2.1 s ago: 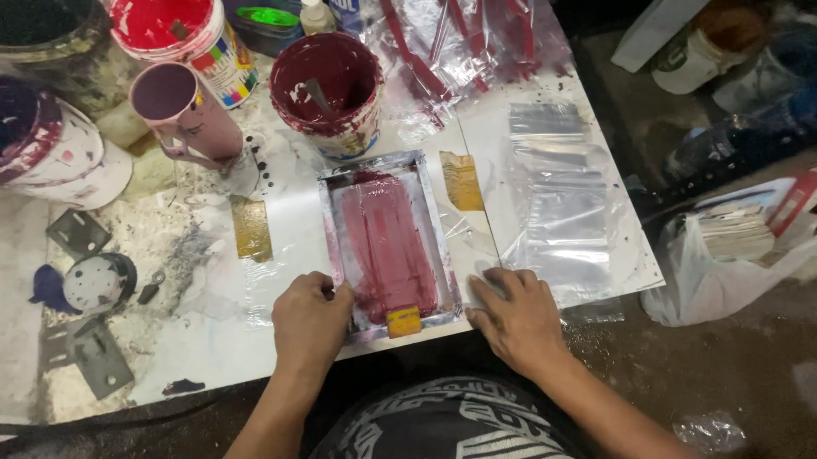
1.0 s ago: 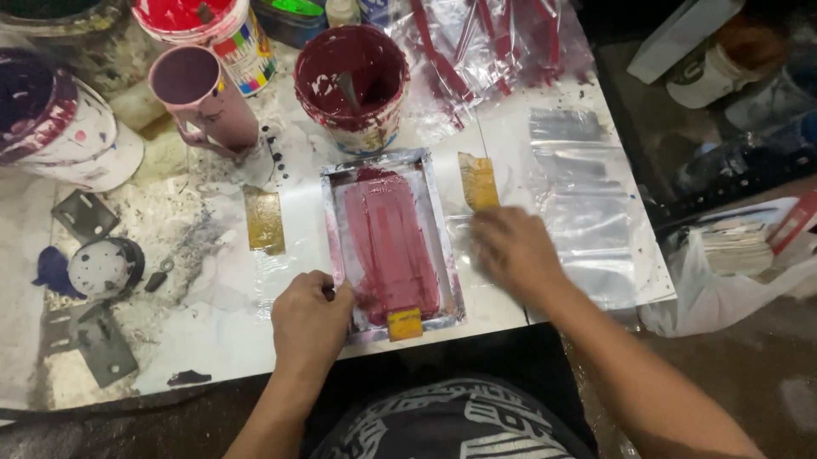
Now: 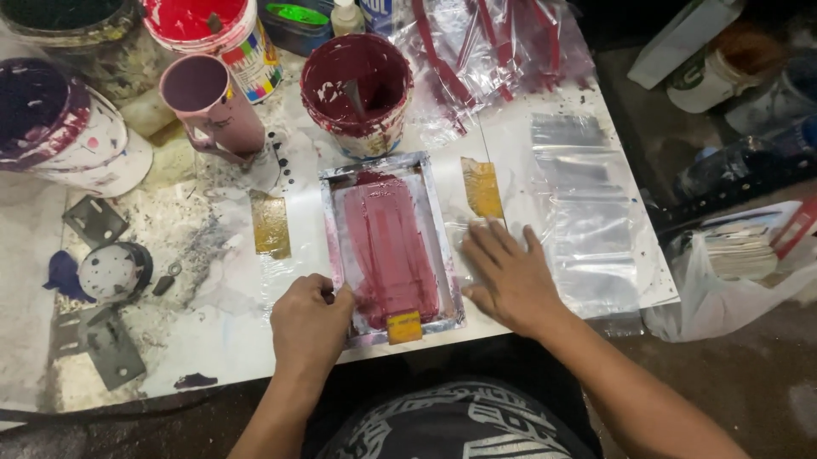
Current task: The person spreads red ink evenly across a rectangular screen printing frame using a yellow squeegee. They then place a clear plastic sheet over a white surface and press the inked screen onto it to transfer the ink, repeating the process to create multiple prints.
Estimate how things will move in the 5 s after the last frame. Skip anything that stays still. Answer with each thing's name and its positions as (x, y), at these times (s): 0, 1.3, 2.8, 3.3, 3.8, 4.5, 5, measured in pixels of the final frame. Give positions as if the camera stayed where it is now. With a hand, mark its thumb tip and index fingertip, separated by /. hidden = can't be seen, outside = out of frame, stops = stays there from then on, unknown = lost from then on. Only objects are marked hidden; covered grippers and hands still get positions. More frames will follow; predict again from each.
rectangular screen printing frame with red ink: (389, 250) (422, 244) (402, 244) (402, 245) (412, 242) (428, 244) (413, 243)
left hand: (343, 289)/(330, 291) (377, 278)/(368, 284) (354, 284)/(342, 284) (352, 287)/(342, 287) (366, 284)/(353, 283) (382, 283)/(373, 291) (368, 284)/(358, 291)
right hand: (458, 288)/(464, 241) (513, 322)/(506, 299) (479, 269)/(485, 239) (479, 253)/(486, 227) (504, 271)/(501, 245) (509, 337)/(506, 306) (508, 307)/(495, 295)

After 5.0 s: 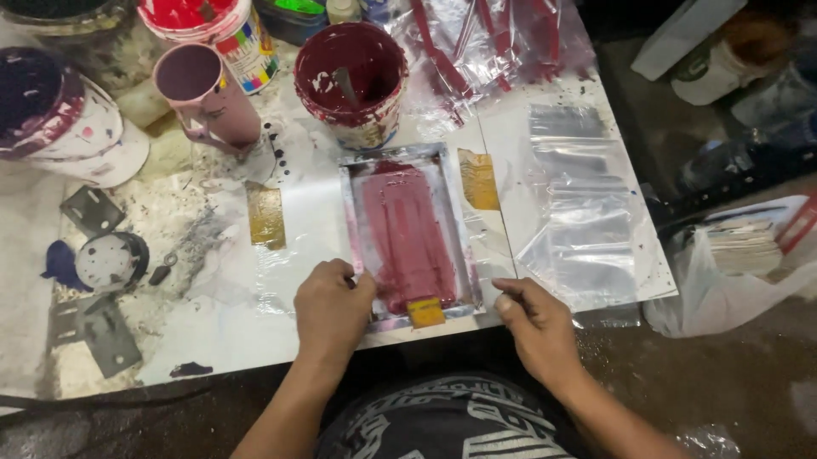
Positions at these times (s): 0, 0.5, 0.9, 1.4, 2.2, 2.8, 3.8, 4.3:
rectangular screen printing frame with red ink: (410, 235) (430, 247) (420, 238) (429, 246) stops
left hand: (364, 275)/(355, 282) (387, 285)/(378, 285) (378, 278)/(369, 284) (385, 281)/(375, 285) (388, 284)/(379, 287) stops
right hand: (504, 299)/(492, 287) (494, 308)/(499, 293) (492, 306)/(493, 287) (498, 326)/(497, 299) (504, 330)/(500, 311) (502, 332)/(499, 310) (500, 332)/(498, 312) (497, 333)/(500, 296)

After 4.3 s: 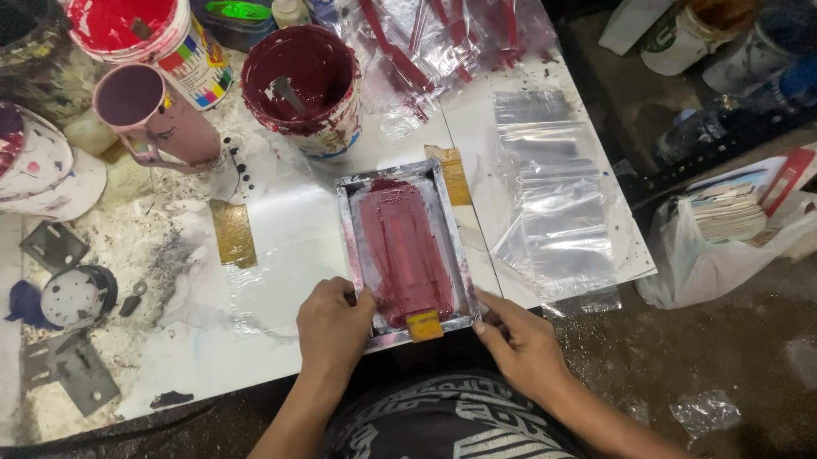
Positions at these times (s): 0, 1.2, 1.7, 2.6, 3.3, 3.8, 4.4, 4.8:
small yellow squeegee: (424, 325) (424, 325) (424, 325) (411, 222) (389, 197) (399, 257) (419, 293) (396, 197)
left hand: (365, 291)/(357, 299) (288, 290)/(252, 257) (381, 318)/(370, 283) (390, 336)/(365, 273) (394, 340)/(361, 267) stops
right hand: (479, 328)/(479, 290) (470, 318)/(472, 299) (472, 316)/(470, 298) (413, 225)/(416, 219) (397, 197)/(400, 195) (397, 255)/(402, 252) (422, 286)/(416, 287) (402, 199)/(402, 194)

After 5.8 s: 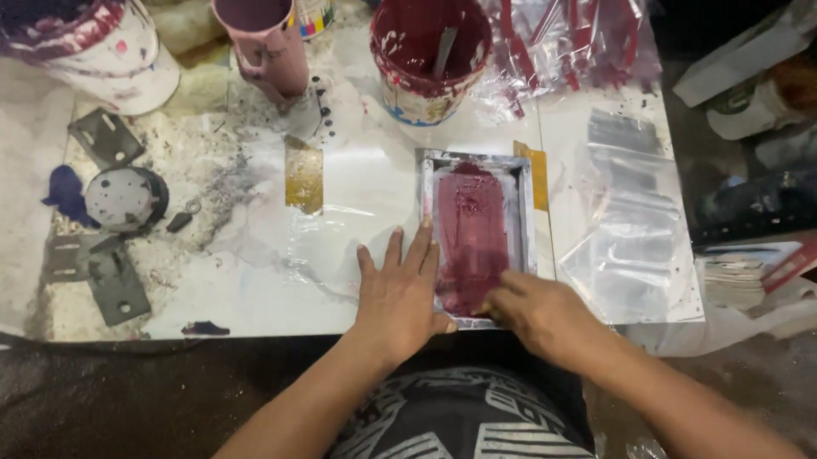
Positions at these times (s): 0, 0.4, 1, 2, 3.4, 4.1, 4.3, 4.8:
small yellow squeegee: (485, 307) (490, 214) (479, 181) (482, 190) (479, 232) (478, 281) (491, 214) (475, 189)
right hand: (493, 306)/(498, 307) (498, 230)/(498, 221) (487, 180)/(490, 176) (488, 202)/(491, 192) (491, 235)/(488, 225) (496, 288)/(488, 278) (500, 222)/(499, 215) (485, 188)/(486, 187)

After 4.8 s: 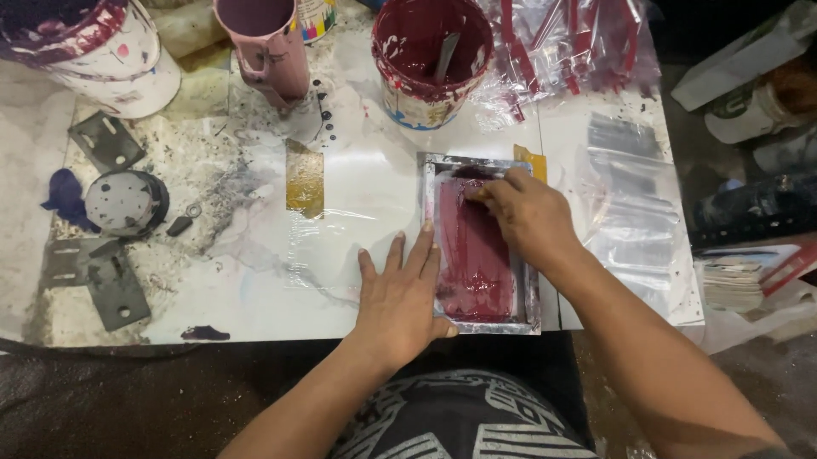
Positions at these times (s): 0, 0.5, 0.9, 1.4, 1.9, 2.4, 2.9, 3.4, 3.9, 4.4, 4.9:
small yellow squeegee: (475, 194) (473, 186) (466, 231) (485, 194) (466, 194) (476, 242) (484, 261) (471, 204) (473, 256) (473, 197) (478, 292)
right hand: (486, 192)/(486, 191) (483, 184)/(484, 180) (475, 223)/(475, 221) (496, 197)/(497, 193) (480, 185)/(484, 183) (487, 241)/(485, 239) (494, 264)/(493, 259) (476, 199)/(480, 197) (484, 256)/(480, 251) (483, 195)/(486, 194) (498, 302)/(489, 296)

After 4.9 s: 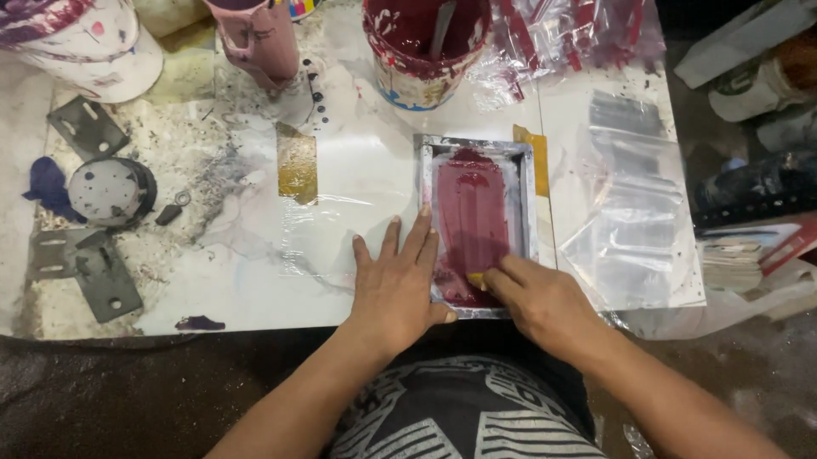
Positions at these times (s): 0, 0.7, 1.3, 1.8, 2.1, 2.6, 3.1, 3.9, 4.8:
small yellow squeegee: (477, 278) (478, 166) (482, 191) (472, 174) (473, 263) (475, 299) (476, 179) (478, 305) (483, 310)
left hand: (452, 317)/(433, 239) (452, 317)/(433, 237) (453, 317)/(433, 238) (452, 317)/(432, 237) (451, 318)/(432, 238) (453, 318)/(434, 234) (453, 319)/(432, 238) (454, 316)/(435, 233) (446, 242)/(408, 224)
right hand: (497, 288)/(488, 282) (485, 167)/(486, 161) (496, 191)/(494, 186) (479, 174)/(480, 172) (489, 269)/(482, 258) (496, 300)/(485, 289) (484, 177)/(486, 176) (492, 313)/(492, 312) (554, 255)/(548, 241)

